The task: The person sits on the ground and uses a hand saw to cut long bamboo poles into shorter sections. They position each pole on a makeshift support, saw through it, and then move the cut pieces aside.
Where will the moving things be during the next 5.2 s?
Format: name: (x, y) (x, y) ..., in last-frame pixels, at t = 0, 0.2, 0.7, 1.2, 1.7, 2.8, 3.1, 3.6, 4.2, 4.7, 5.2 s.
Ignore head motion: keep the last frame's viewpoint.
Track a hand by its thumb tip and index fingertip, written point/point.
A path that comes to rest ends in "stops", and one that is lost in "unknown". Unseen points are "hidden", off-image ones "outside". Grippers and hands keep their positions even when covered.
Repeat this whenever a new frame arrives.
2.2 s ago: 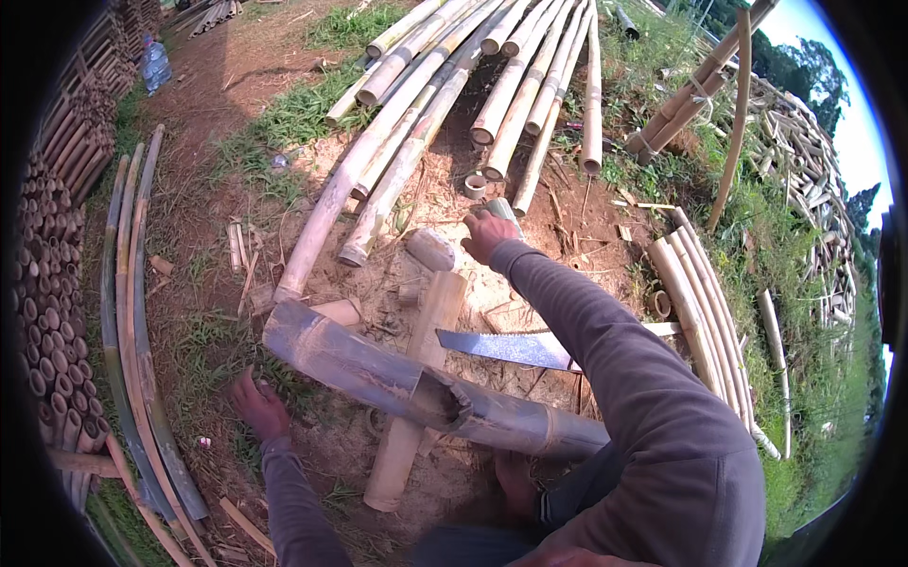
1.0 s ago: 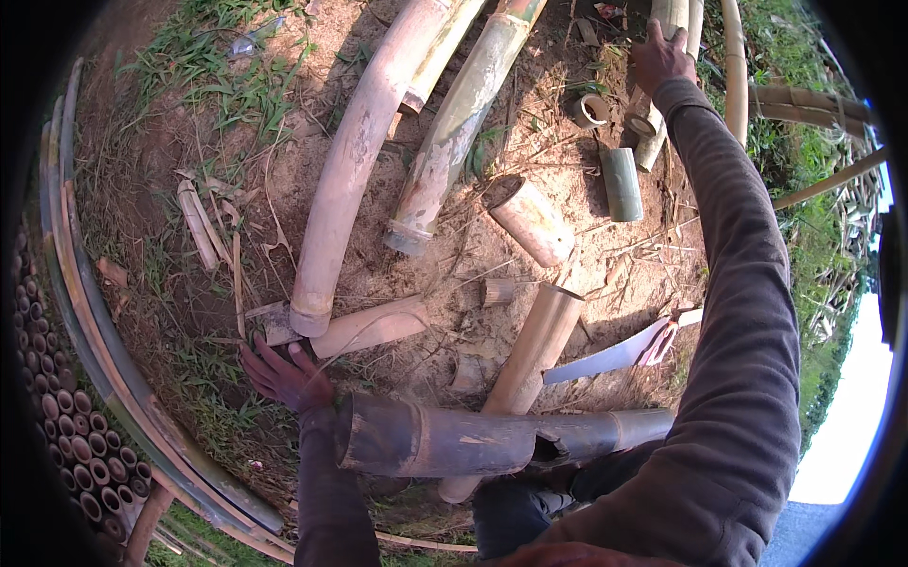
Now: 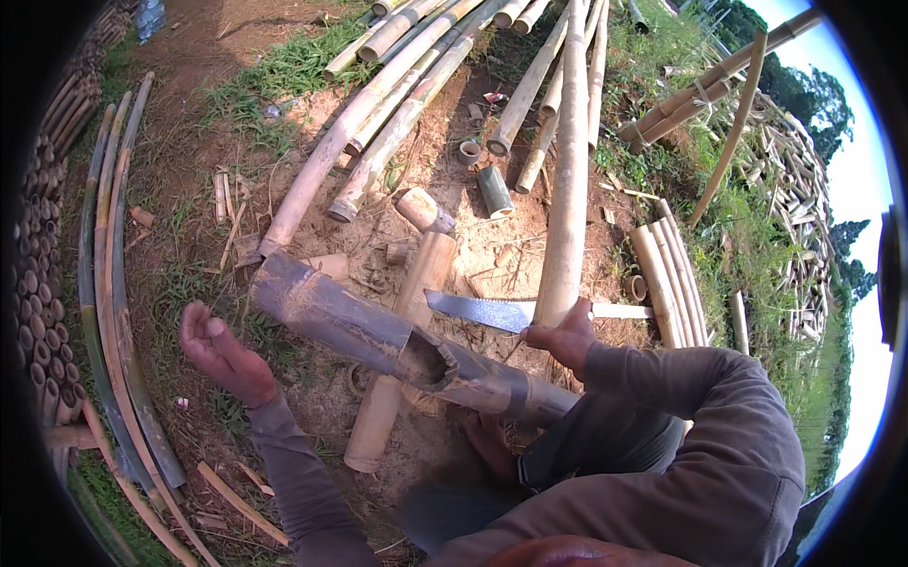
long pale bamboo pole: (572, 156) (596, 186) (551, 355) (326, 530) (340, 407) (422, 374) (409, 369) (353, 415) (353, 415) (348, 399) (322, 486)
long thin split bamboo strip: (113, 354) (113, 354) (113, 354) (113, 354) (113, 354) (185, 528) (189, 535) (214, 431) (318, 450) (383, 420) (302, 440)
left hand: (210, 322)/(191, 304) (531, 356)/(490, 322) outside/(473, 535) outside outside (222, 547)/(205, 549) (189, 512)/(177, 520) outside outside/(360, 550) outside outside
right hand: (526, 333)/(565, 308) (512, 406)/(555, 369) (596, 270)/(547, 273) (347, 563)/(334, 547) (501, 361)/(486, 337) (412, 493)/(371, 470) (403, 480)/(360, 457) (444, 394)/(481, 332) (502, 447)/(490, 438) (535, 423)/(533, 411) (499, 443)/(485, 433)

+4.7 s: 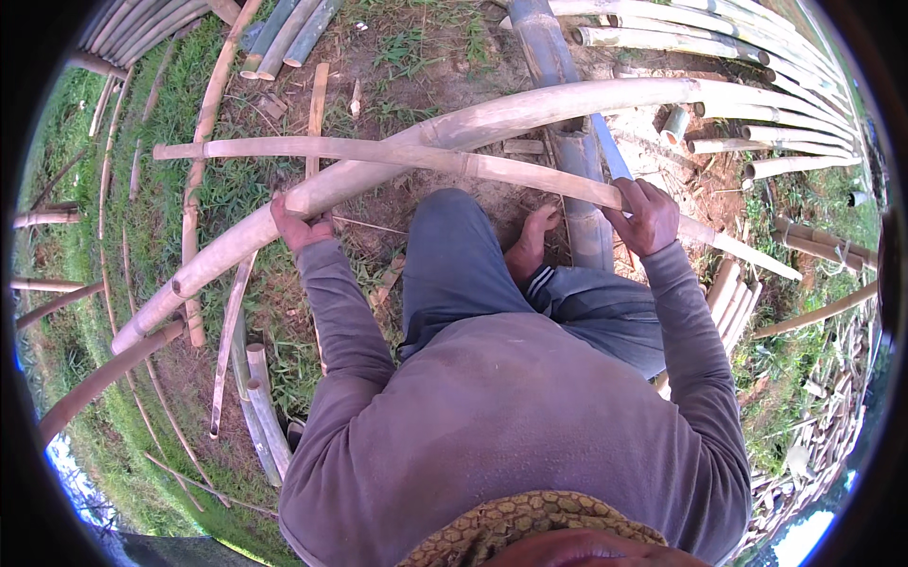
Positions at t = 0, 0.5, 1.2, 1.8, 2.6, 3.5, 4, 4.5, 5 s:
long pale bamboo pole: (475, 125) (379, 164) (354, 188) (370, 191) (398, 178) (476, 133) (486, 142) (508, 109) (494, 107)
long thin split bamboo strip: (475, 164) (358, 156) (250, 250) (281, 242) (324, 216) (397, 172) (441, 149) (422, 157) (353, 194)
hand saw with orange handle: (616, 163) (616, 163) (616, 163) (616, 163) (616, 163) (616, 163) (616, 198) (667, 230) (599, 272)
left hand: (276, 191)/(290, 187) (232, 236)/(240, 264) (169, 294)/(176, 286) (199, 296)/(188, 302) (186, 297)/(180, 302) (363, 213)/(350, 157) (457, 180)/(457, 123) (459, 151)/(454, 115) (460, 152)/(455, 116)
right hand: (605, 204)/(616, 187) (569, 195)/(573, 173) (582, 168)/(583, 132) (408, 211)/(395, 181) (368, 210)/(356, 185) (576, 176)/(587, 161) (619, 267)/(631, 263) (672, 282)/(680, 287) (603, 334)/(622, 308)

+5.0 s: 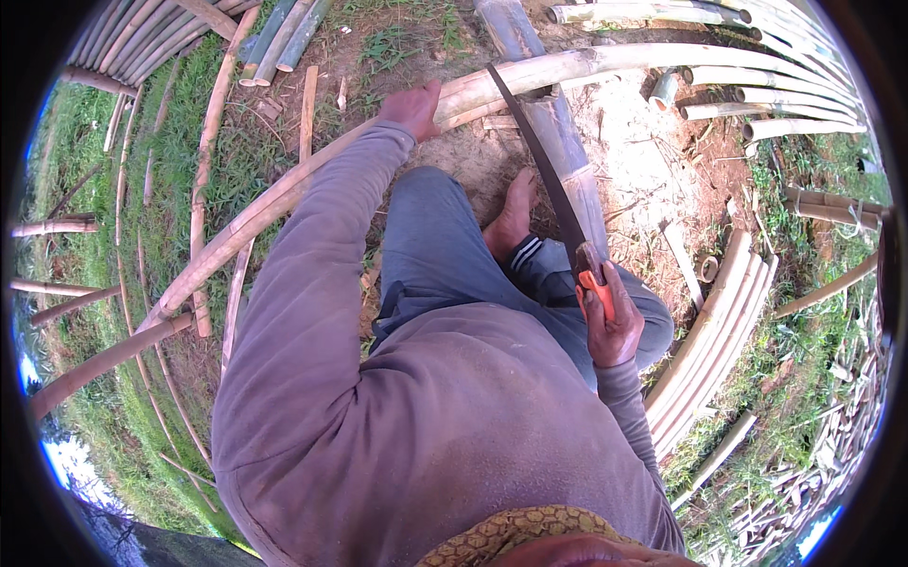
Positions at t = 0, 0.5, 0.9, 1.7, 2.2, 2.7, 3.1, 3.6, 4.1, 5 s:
long pale bamboo pole: (475, 91) (466, 95) (465, 96) (469, 92) (465, 95) (463, 98) (456, 103) (440, 103) stops
long thin split bamboo strip: (326, 167) (318, 180) (316, 183) (268, 239) stops
hand saw with orange handle: (559, 206) (545, 214) (543, 214) (524, 157) (513, 156) (486, 99) (525, 175) (468, 87) (531, 186) (495, 120)
left hand: (436, 128)/(427, 96) (437, 128)/(428, 95) (437, 129)/(428, 96) (456, 95)/(435, 88) (466, 92)/(434, 93) (472, 92)/(440, 91) (470, 96)/(440, 94) (383, 155)/(363, 119) (376, 161)/(364, 131) (374, 157)/(363, 127)
right hand: (591, 293)/(609, 262) (579, 292)/(591, 259) (581, 297)/(591, 264) (552, 238)/(579, 201) (540, 227)/(560, 196) (517, 155)/(526, 127) (553, 248)/(567, 219) (493, 155)/(511, 131) (561, 271)/(566, 258) (522, 177)/(532, 173)

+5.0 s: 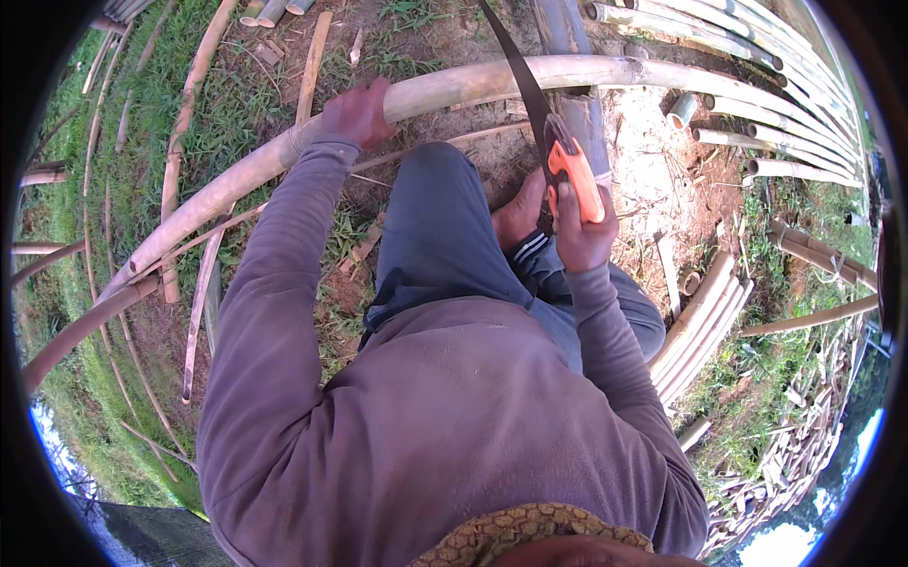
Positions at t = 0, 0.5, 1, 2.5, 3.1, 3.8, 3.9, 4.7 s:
hand saw with orange handle: (539, 113) (527, 64) (525, 54) (587, 207) (574, 164) (553, 162) (568, 210) (523, 61)
right hand: (558, 180)/(565, 176) (547, 122)/(552, 120) (544, 94)/(551, 101) (594, 297)/(598, 290) (596, 252)/(598, 247) (570, 240)/(576, 233) (582, 278)/(588, 268) (544, 110)/(551, 111)

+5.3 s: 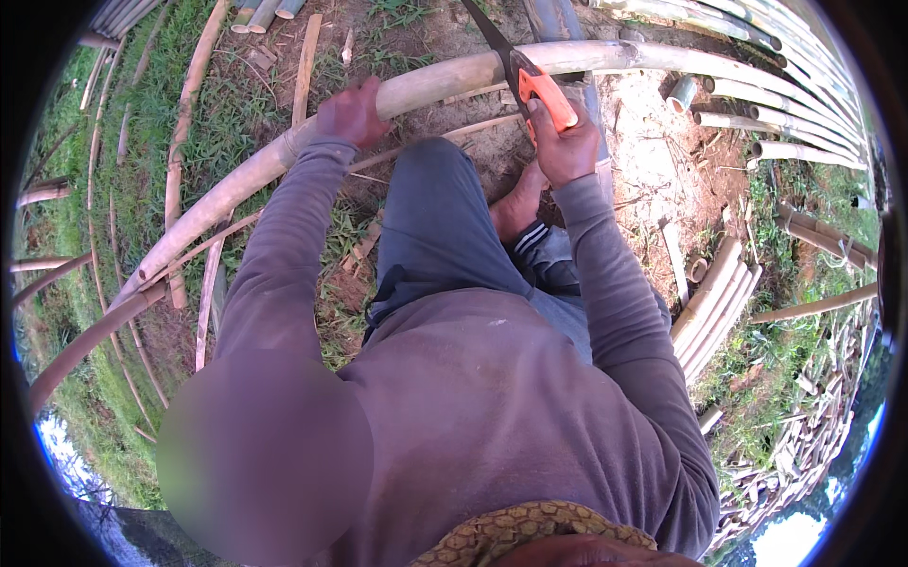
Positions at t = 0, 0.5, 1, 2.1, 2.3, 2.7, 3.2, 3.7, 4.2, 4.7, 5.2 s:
long pale bamboo pole: (463, 74) (462, 72) (463, 72) (462, 73) (455, 75) (461, 77) (454, 75) (443, 81) (456, 74) (453, 77) (446, 80)
hand saw with orange handle: (506, 54) (507, 45) (510, 51) (511, 63) (534, 132) (502, 47) (509, 54) (511, 61) (515, 71) (517, 99) (529, 132)
right hand: (530, 105)/(539, 99) (527, 85)/(536, 88) (531, 102)/(539, 102) (535, 120)/(543, 118) (557, 199)/(563, 189) (519, 94)/(529, 99) (525, 105)/(533, 108) (545, 110)/(546, 111) (537, 128)/(543, 126) (534, 162)/(544, 154) (542, 207)/(553, 201)

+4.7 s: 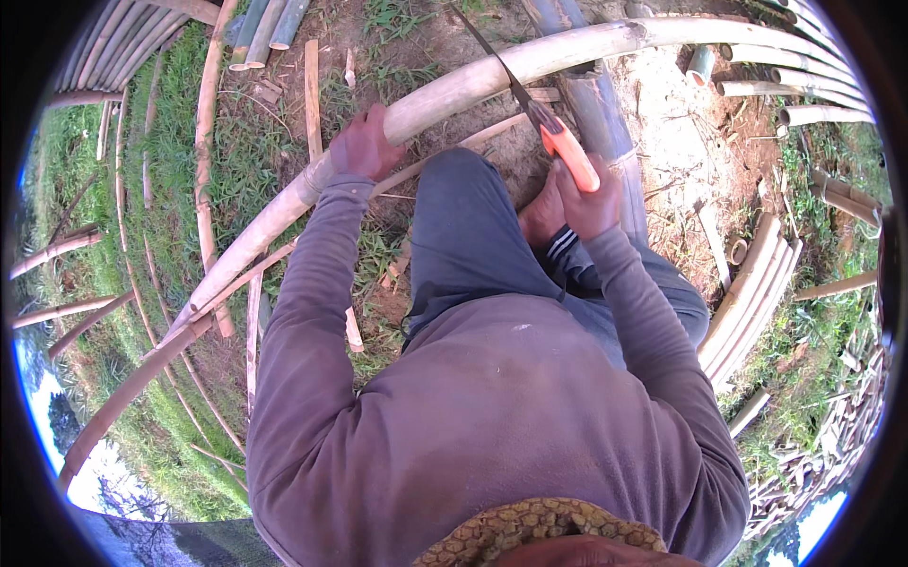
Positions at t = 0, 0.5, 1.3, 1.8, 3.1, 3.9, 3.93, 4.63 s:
long pale bamboo pole: (461, 88) (455, 92) (444, 94) (441, 95) (443, 98) (431, 107) (418, 110) (466, 96)
hand saw with orange handle: (528, 105) (545, 138) (520, 93) (519, 81) (510, 70) (504, 58) (492, 51) (574, 110)
right hand: (555, 168)/(565, 158) (568, 216)/(579, 207) (523, 137)/(533, 130) (513, 114)/(527, 104) (506, 95)/(517, 96) (485, 85)/(502, 94) (468, 60)/(485, 75) (584, 197)/(600, 183)

